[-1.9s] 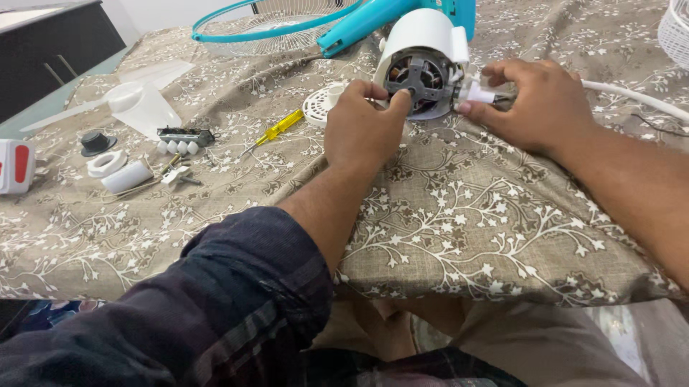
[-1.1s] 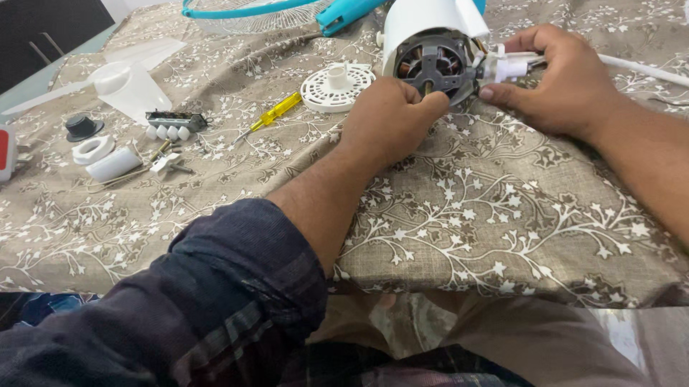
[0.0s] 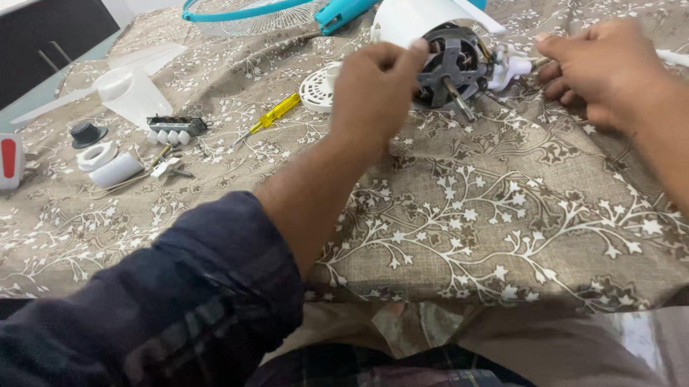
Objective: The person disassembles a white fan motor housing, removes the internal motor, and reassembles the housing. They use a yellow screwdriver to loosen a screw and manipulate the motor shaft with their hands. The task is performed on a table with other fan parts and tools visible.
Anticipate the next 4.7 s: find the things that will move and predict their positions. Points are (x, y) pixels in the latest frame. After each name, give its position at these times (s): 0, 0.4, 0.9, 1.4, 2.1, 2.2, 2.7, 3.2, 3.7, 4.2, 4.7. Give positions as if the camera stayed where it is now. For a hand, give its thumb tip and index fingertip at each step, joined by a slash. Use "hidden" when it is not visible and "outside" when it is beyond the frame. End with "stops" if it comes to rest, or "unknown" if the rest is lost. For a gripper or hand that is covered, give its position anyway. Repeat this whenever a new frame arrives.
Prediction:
fan motor in white housing: (441, 52) (439, 49) (450, 68) (448, 73) (460, 58) (460, 58) (460, 59) (467, 57) (467, 57) (467, 52) (472, 54)
left hand: (421, 44)/(419, 73) (364, 12)/(359, 19) (381, 39)/(373, 43) (378, 46)/(377, 52) (393, 27)/(390, 56) (399, 24)/(398, 44) (392, 25)/(389, 52) (403, 23)/(394, 20) (401, 25)/(392, 26) (456, 84)/outside (462, 62)/(446, 27)
right hand: (543, 42)/(549, 61) (569, 18)/(545, 63) (548, 32)/(541, 41) (585, 23)/(571, 45) (558, 27)/(551, 48) (558, 29)/(547, 43) (560, 30)/(552, 35) (568, 28)/(556, 34) (564, 28)/(555, 34) (572, 15)/(578, 45) (466, 100)/(470, 124)

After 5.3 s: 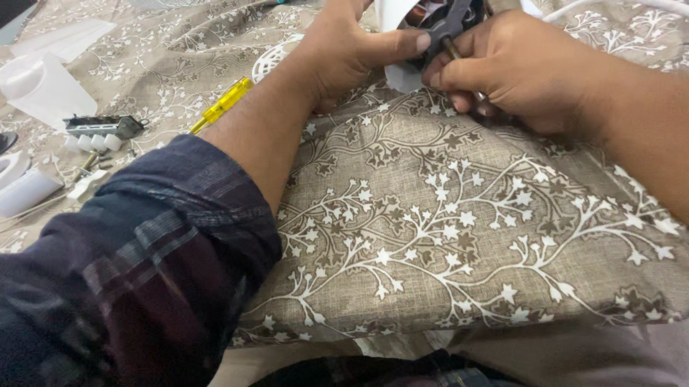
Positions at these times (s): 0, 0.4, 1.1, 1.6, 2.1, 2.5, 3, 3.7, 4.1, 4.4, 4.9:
fan motor in white housing: (431, 27) (439, 26) (430, 23) (437, 15) (430, 5) (431, 12) (430, 11) (432, 17) (436, 14) (431, 17) (396, 9)
left hand: (422, 42)/(417, 17) (429, 6)/(421, 17) (411, 19)/outside (404, 30)/outside (392, 23)/outside outside/(361, 1) outside outside outside (350, 39)/(332, 11) (176, 141)/(161, 132)
right hand: (436, 80)/(435, 91) (434, 33)/(439, 64) (408, 50)/(434, 93) outside/(510, 11) (509, 8)/outside outside outside outside outside outside outside

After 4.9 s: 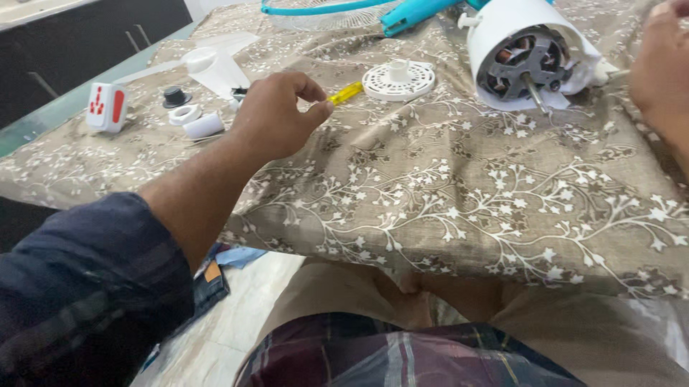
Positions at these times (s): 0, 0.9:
left hand: (331, 107)/(319, 100) (262, 127)/(253, 129)
right hand: (644, 36)/(646, 28) (382, 104)/(402, 51)

